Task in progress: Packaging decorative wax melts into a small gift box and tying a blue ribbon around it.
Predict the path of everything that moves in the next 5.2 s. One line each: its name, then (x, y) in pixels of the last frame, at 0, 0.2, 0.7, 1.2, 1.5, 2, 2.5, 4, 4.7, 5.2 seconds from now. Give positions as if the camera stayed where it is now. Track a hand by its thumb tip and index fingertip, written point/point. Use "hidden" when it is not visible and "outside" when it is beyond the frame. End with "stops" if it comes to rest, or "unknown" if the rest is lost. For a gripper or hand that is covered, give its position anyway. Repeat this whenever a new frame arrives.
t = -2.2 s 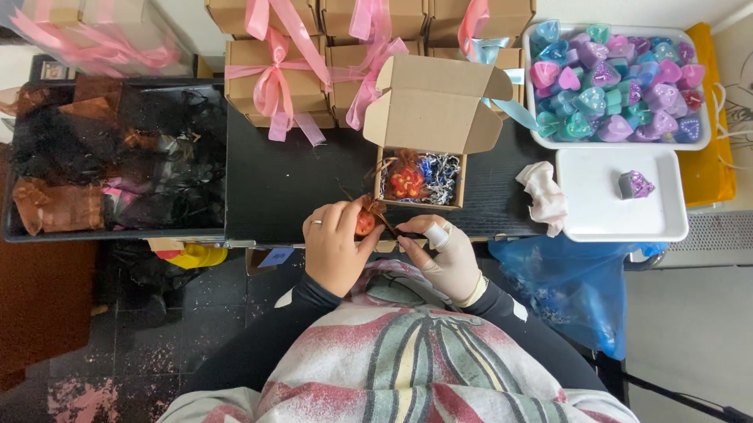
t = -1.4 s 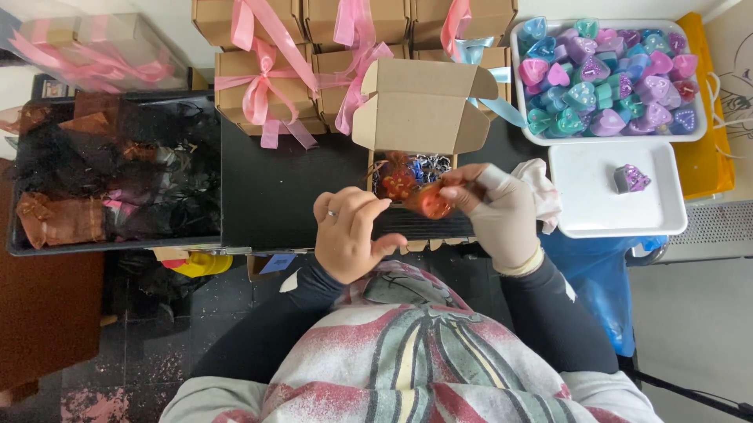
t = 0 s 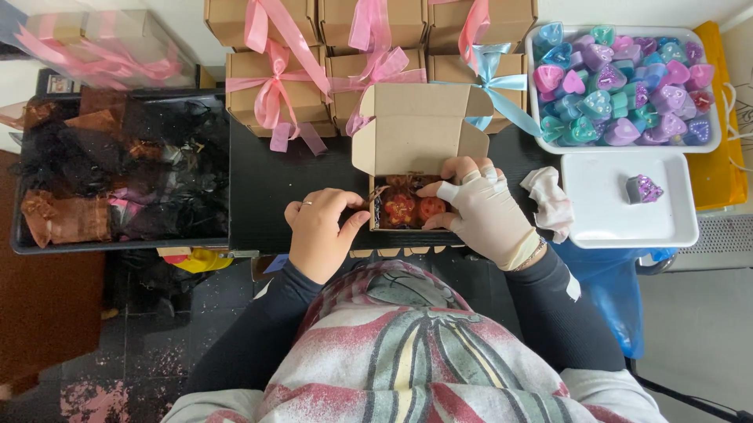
small brown cardboard gift box: (416, 179) (416, 178) (416, 178) (413, 177) (412, 176) (417, 173) (417, 174) (418, 199) (423, 247) (417, 257)
round red wax melt in brown organza pouch: (431, 209) (430, 208) (428, 207) (427, 206) (430, 205) (430, 205) (435, 200) (440, 226) (441, 254) hidden
red and yellow flower wax melt in organza pouch: (399, 207) (399, 207) (399, 207) (399, 207) (399, 207) (399, 207) hidden (409, 232) (407, 264) hidden
left hand: (366, 214)/(359, 207) (366, 213)/(359, 213) (382, 201)/(373, 204) (376, 214)/(371, 220) (377, 210)/(376, 193) (407, 224)/(403, 181) (434, 235)/(438, 210) (404, 260)/(334, 172) (399, 288)/(378, 201) (400, 326)/(382, 234)
right hand: (428, 228)/(423, 194) (432, 222)/(424, 194) (425, 223)/(426, 194) (422, 222)/(423, 193) (446, 212)/(461, 188) (438, 232)/(444, 216) (443, 236)/(444, 226) (458, 236)/(464, 166) (446, 308)/(467, 225) (440, 277)/(458, 233)

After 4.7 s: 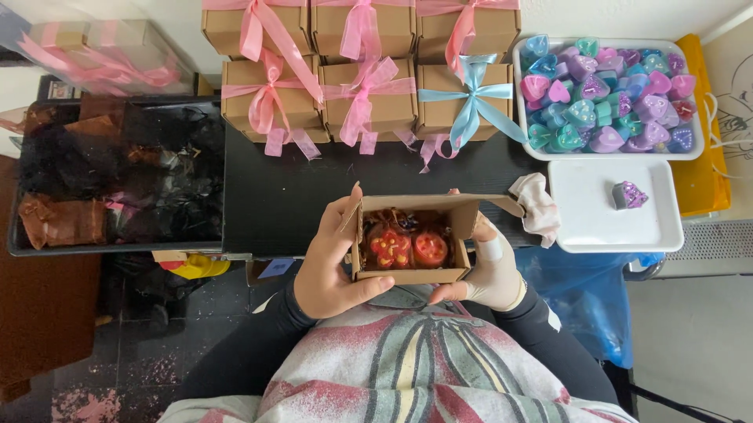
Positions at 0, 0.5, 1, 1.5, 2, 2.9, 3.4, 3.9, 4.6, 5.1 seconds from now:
small brown cardboard gift box: (412, 241) (407, 249) (401, 239) (395, 249) (402, 226) (399, 182) stops
blue plastic bag: (576, 296) (576, 296) (576, 296) (576, 296) (576, 296) (576, 296) (569, 272) (536, 260) (545, 271) (519, 291)
left hand: (389, 281)/(367, 196) (389, 318)/(371, 228) (385, 274)/(334, 198) (372, 275)/(351, 252) (384, 265)/(356, 188) (406, 232)/(385, 207) (519, 305)/(526, 295) (476, 269)/(491, 248) (460, 269)/(480, 250) (445, 263)/(457, 249)
right hand: (436, 302)/(454, 219) (430, 272)/(446, 227) (423, 260)/(466, 175) (426, 276)/(439, 238) (435, 249)/(440, 247) (594, 269)/(602, 278) (537, 233)/(525, 241) (505, 237)/(498, 238) (507, 258)/(507, 261) (495, 267)/(499, 269)

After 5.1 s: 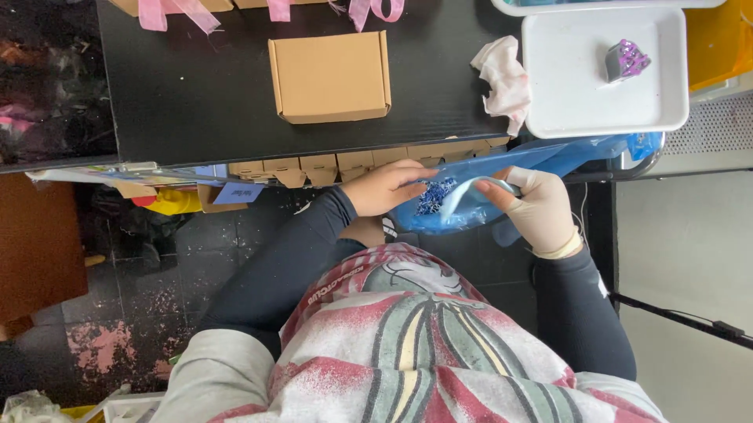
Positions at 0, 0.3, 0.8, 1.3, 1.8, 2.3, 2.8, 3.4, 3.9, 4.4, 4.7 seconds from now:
small brown cardboard gift box: (331, 78) (331, 78) (331, 78) (331, 78) (331, 78) (331, 78) (374, 101) (344, 171) (343, 177) (346, 152) (349, 118)
light blue satin ribbon: (461, 192) (394, 208) (353, 192) (382, 203) (374, 205) (357, 221) (370, 175) (425, 219) (428, 186) (391, 124) (397, 90)
blue plastic bag: (476, 188) (679, 65) stops
left hand: (421, 190)/(437, 174) (395, 170)/(422, 197) (248, 182)/(252, 221) (396, 229)/(372, 168) (295, 203)/(300, 224) (246, 198)/(256, 209) (284, 135)/(346, 157) (301, 161)/(334, 148) (303, 153)/(349, 134) (312, 126)/(349, 122) (338, 93)/(308, 74)
right hand: (477, 190)/(483, 193) (404, 194)/(420, 186) (457, 207)/(460, 196) (418, 238)/(418, 229) (455, 208)/(462, 213) (397, 137)/(400, 32) (371, 168)/(429, 71) (370, 128)/(336, 114) (389, 115)/(356, 155) (394, 123)/(386, 106) (405, 86)/(404, 71)

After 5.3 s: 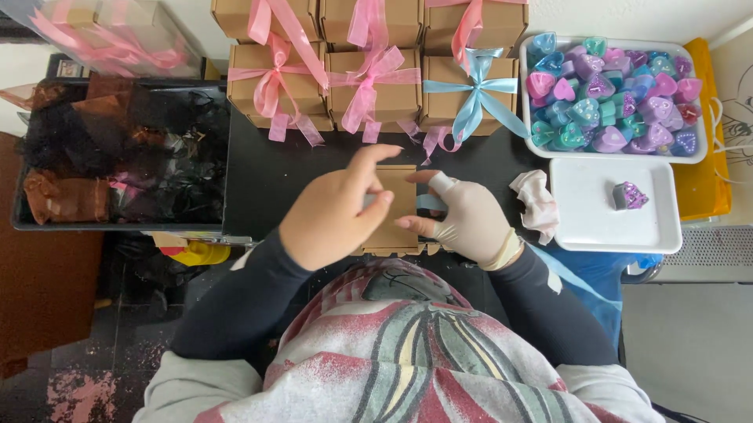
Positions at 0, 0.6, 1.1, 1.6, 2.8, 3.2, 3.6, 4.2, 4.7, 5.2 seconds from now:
small brown cardboard gift box: (391, 210) (391, 210) (391, 210) (391, 210) (391, 210) (391, 210) (410, 215) (435, 208) (440, 218) (451, 231)
light blue satin ribbon: (428, 203) (451, 211) (472, 198) (480, 203) (433, 209) (419, 209) (412, 215) (423, 212) (428, 220) (442, 236)
left hand: (385, 197)/(386, 149) (438, 277)/(424, 165) (408, 266)/(445, 194) (404, 267)/(437, 210) (416, 231)/(426, 207) (418, 211)/(426, 189) (416, 211)/(409, 165) (415, 207)/(422, 178) (419, 210)/(426, 187) (399, 219)/(407, 186)
right hand: (401, 225)/(413, 182) (457, 174)/(426, 179) (515, 156)/(477, 184) (542, 154)/(518, 160) (357, 283)/(334, 247) (440, 180)/(443, 158) (422, 195)/(417, 166) (447, 224)/(454, 220) (459, 233)/(466, 252) (487, 234)/(486, 255)

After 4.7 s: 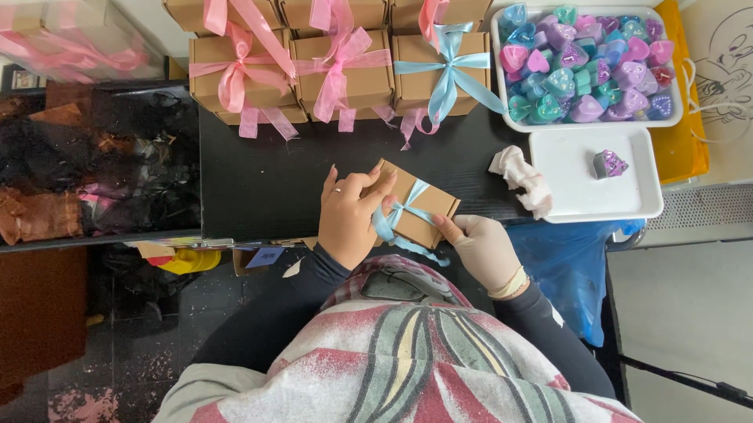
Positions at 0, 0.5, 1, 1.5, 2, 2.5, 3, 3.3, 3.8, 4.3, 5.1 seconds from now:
small brown cardboard gift box: (412, 206) (423, 218) (434, 224) (436, 232) (435, 235) (407, 239) (388, 246) (390, 235) (390, 211) (400, 196) (409, 201)
light blue satin ribbon: (402, 209) (417, 224) (429, 231) (433, 238) (431, 242) (408, 246) (387, 252) (387, 240) (392, 211) (404, 193) (412, 202)
left hand: (392, 199)/(397, 176) (372, 210)/(377, 176) (354, 245)/(361, 250) (346, 281)/(390, 254) (356, 228)/(370, 240) (363, 237)/(389, 228) (331, 227)/(379, 224) (341, 206)/(384, 212) (369, 203)/(369, 166) (383, 189)/(370, 156) (427, 255)/(428, 219)
right hand: (435, 220)/(444, 238) (463, 218)/(463, 239) (476, 214)/(484, 237) (484, 219)/(475, 226) (481, 225)/(474, 233) (464, 224)/(447, 223) (453, 238)/(439, 246) (449, 238)/(439, 239) (434, 205)/(448, 214) (435, 193)/(450, 193) (443, 193)/(451, 203)

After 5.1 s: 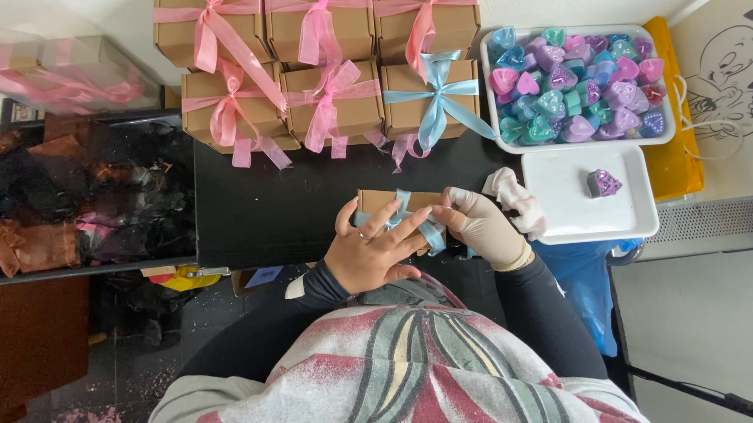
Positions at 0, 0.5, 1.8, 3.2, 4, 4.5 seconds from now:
light blue satin ribbon: (407, 219) (377, 206) (409, 205) (415, 213) (409, 207) (404, 207)
left hand: (423, 271)/(423, 235) (282, 185)/(268, 156) (410, 221)/(415, 207) (415, 221)/(424, 187) (408, 215)/(414, 185) (402, 210)/(408, 184)
right hand: (437, 208)/(445, 217) (436, 219)/(442, 226) (443, 236)/(460, 239) (450, 230)/(460, 233) (428, 230)/(441, 206) (412, 258)/(420, 248)

